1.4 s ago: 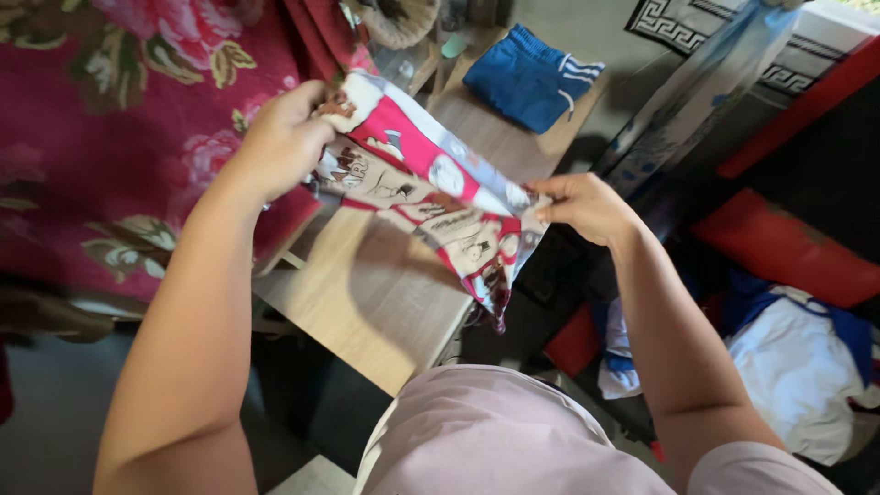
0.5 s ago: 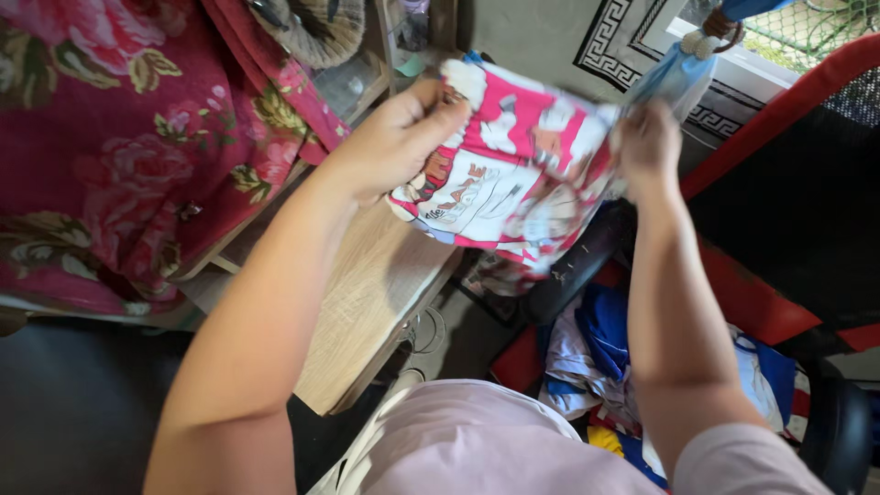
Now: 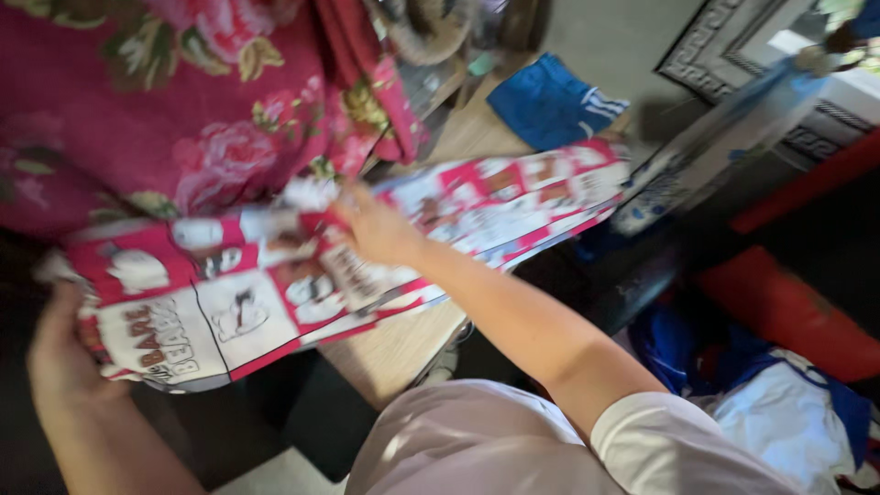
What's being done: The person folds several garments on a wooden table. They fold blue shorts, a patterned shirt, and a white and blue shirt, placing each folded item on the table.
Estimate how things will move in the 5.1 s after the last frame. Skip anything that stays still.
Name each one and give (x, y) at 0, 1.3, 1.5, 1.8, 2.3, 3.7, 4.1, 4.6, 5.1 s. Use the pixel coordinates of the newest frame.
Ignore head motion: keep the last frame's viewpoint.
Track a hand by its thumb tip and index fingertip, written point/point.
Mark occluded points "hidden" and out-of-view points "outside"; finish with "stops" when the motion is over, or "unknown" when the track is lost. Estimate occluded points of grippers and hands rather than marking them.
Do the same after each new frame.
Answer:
bear-print pajama pants: (364, 261) (453, 253) (408, 277) (381, 284) (367, 294) (474, 267) (599, 195) (575, 46) (561, 113)
left hand: (64, 284)/(104, 266) (258, 306)/(262, 298) (254, 321)/(257, 310) (228, 333)/(229, 321) (226, 321)/(223, 311) (464, 282)/(472, 241) (479, 239)/(470, 197) (489, 230)/(476, 190) (491, 236)/(479, 197)
right hand: (337, 231)/(331, 192) (625, 128)/(621, 108) (498, 187)/(491, 183) (411, 275)/(397, 257) (383, 300)/(381, 267) (520, 279)/(521, 263) (602, 163)/(603, 151) (622, 74)/(632, 62) (598, 139)/(613, 137)

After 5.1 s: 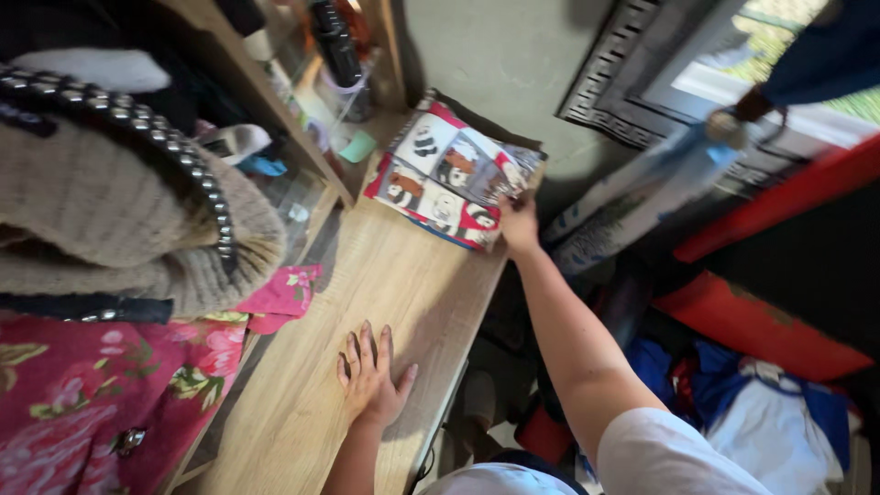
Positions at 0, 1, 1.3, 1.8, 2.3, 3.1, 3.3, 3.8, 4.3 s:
bear-print pajama shirt: hidden hidden (665, 443) (775, 413) outside outside outside outside outside
white and blue shirt: (770, 426) (770, 426) (763, 433) outside (762, 408) (729, 376) stops
left hand: (413, 369)/(384, 328) outside/(610, 494) (656, 482)/(654, 451) (729, 431)/(714, 418) outside (655, 463)/(648, 450) (576, 487)/(605, 485) outside (500, 488)/(501, 451)
right hand: (501, 192)/(518, 181) outside/(735, 479) (692, 457)/(708, 451) outside outside outside outside (613, 487)/(617, 491) (530, 464)/(522, 427)

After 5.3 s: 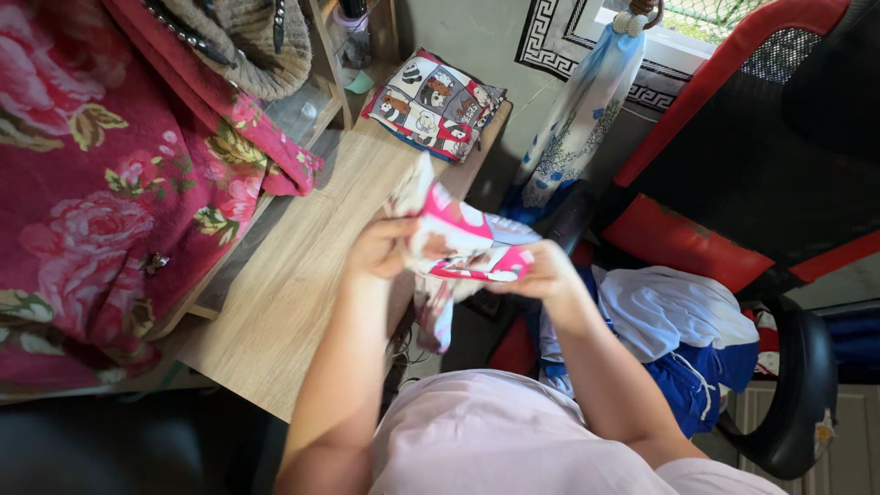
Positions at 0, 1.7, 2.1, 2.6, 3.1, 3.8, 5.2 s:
bear-print pajama shirt: (454, 250) (505, 264) (476, 246) (503, 233) (455, 250) (479, 267) (457, 232)
left hand: (417, 225)/(435, 195) (436, 259)/(430, 263) (398, 186)/(404, 196) (449, 274)/(449, 258) (471, 222)/(483, 200) (497, 243)/(517, 215) (448, 212)/(462, 168)
right hand: (515, 248)/(488, 245) (526, 301)/(509, 274) (586, 294)/(577, 263) (548, 149)/(538, 134) (487, 236)/(503, 216) (497, 207)/(466, 221) (507, 199)/(496, 200)

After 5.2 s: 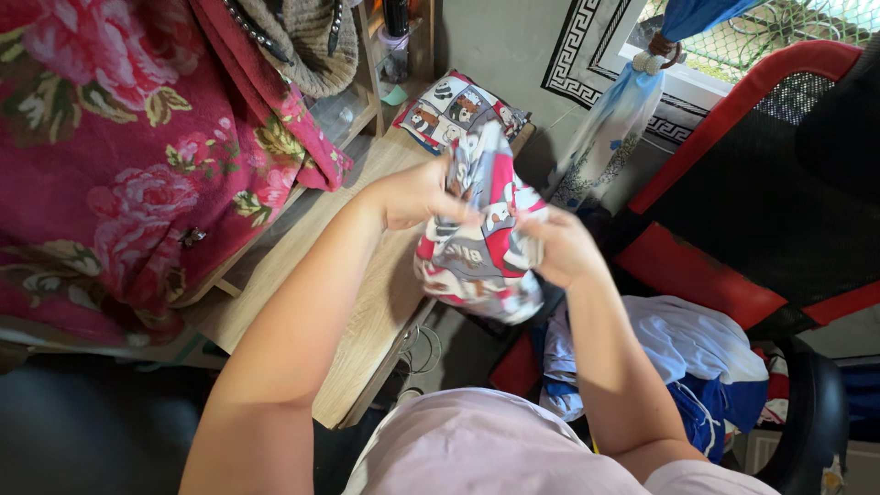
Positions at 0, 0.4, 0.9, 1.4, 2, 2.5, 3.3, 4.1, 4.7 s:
bear-print pajama shirt: (481, 234) (498, 246) (496, 246) (471, 257) (472, 223) (504, 235) (511, 245) (490, 229) (476, 231)
left hand: (476, 212)/(492, 173) (509, 187)/(516, 169) (458, 225)/(454, 220) (496, 201)/(490, 202) (392, 182)/(393, 186) (405, 201)/(405, 201) (501, 220)/(506, 204) (460, 187)/(436, 175) (454, 206)/(448, 162)
right hand: (531, 209)/(520, 209) (565, 189)/(520, 197) (666, 153)/(611, 139) (526, 208)/(521, 171) (577, 187)/(574, 187) (597, 197)/(606, 189) (531, 203)/(529, 183) (618, 167)/(615, 152) (613, 178)/(613, 183)

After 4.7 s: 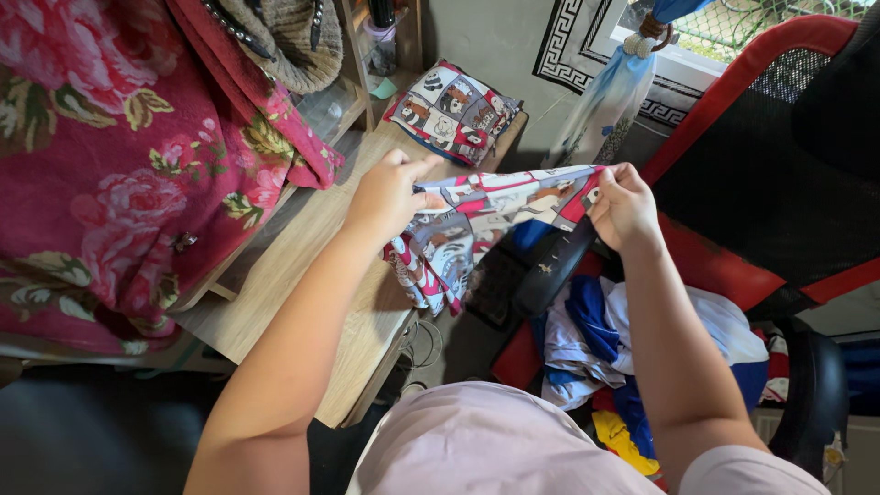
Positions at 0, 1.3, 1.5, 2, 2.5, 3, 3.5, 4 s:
bear-print pajama shirt: (467, 227) (408, 216) (366, 232) (293, 286) (313, 301) (312, 312) (395, 271) (369, 244)
left hand: (444, 204)/(436, 159) (385, 144)/(395, 130) (318, 168)/(325, 150) (158, 232)/(178, 222) (146, 294)/(145, 279) (150, 307)/(146, 290) (176, 356)/(167, 344) (81, 283)/(94, 272)
right hand: (604, 168)/(604, 173) (499, 286)/(493, 287) (486, 269)/(468, 276) (452, 263)/(443, 265) (474, 232)/(465, 239) (476, 242)/(467, 221) (625, 122)/(623, 122) (522, 34)/(524, 39)

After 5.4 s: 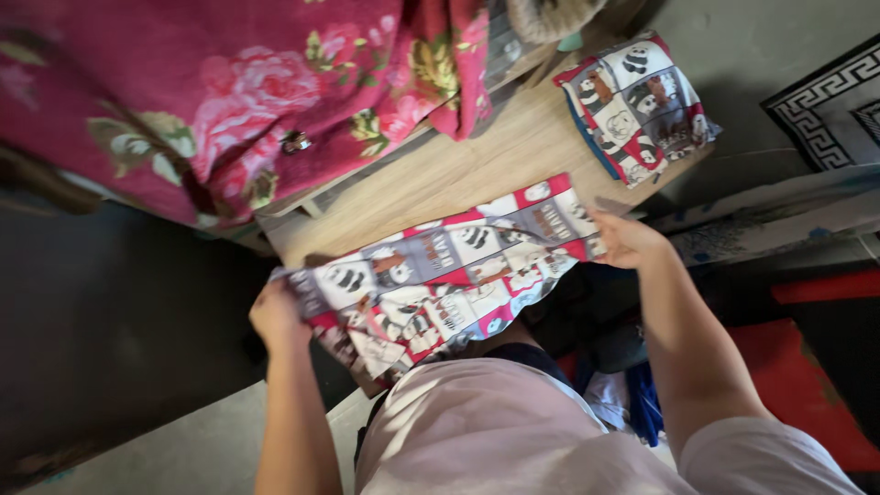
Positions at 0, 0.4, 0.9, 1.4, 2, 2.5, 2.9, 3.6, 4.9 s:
bear-print pajama shirt: (440, 275) (443, 285) (454, 249) (446, 244) (448, 225) (441, 225) (449, 230) (449, 232) (437, 227)
left hand: (277, 280)/(286, 278) (293, 301)/(314, 296) (282, 250)/(301, 243) (299, 243)/(277, 234) (358, 278)/(352, 274) (343, 240)/(333, 234) (355, 236)/(352, 225) (416, 258)/(394, 220) (536, 143)/(531, 138)
right hand: (589, 215)/(574, 218) (556, 206)/(545, 217) (566, 141)/(560, 135) (543, 146)/(557, 121) (394, 258)/(386, 242) (410, 241)/(414, 230) (415, 218)/(422, 196) (561, 216)/(566, 216) (555, 217)/(566, 216)

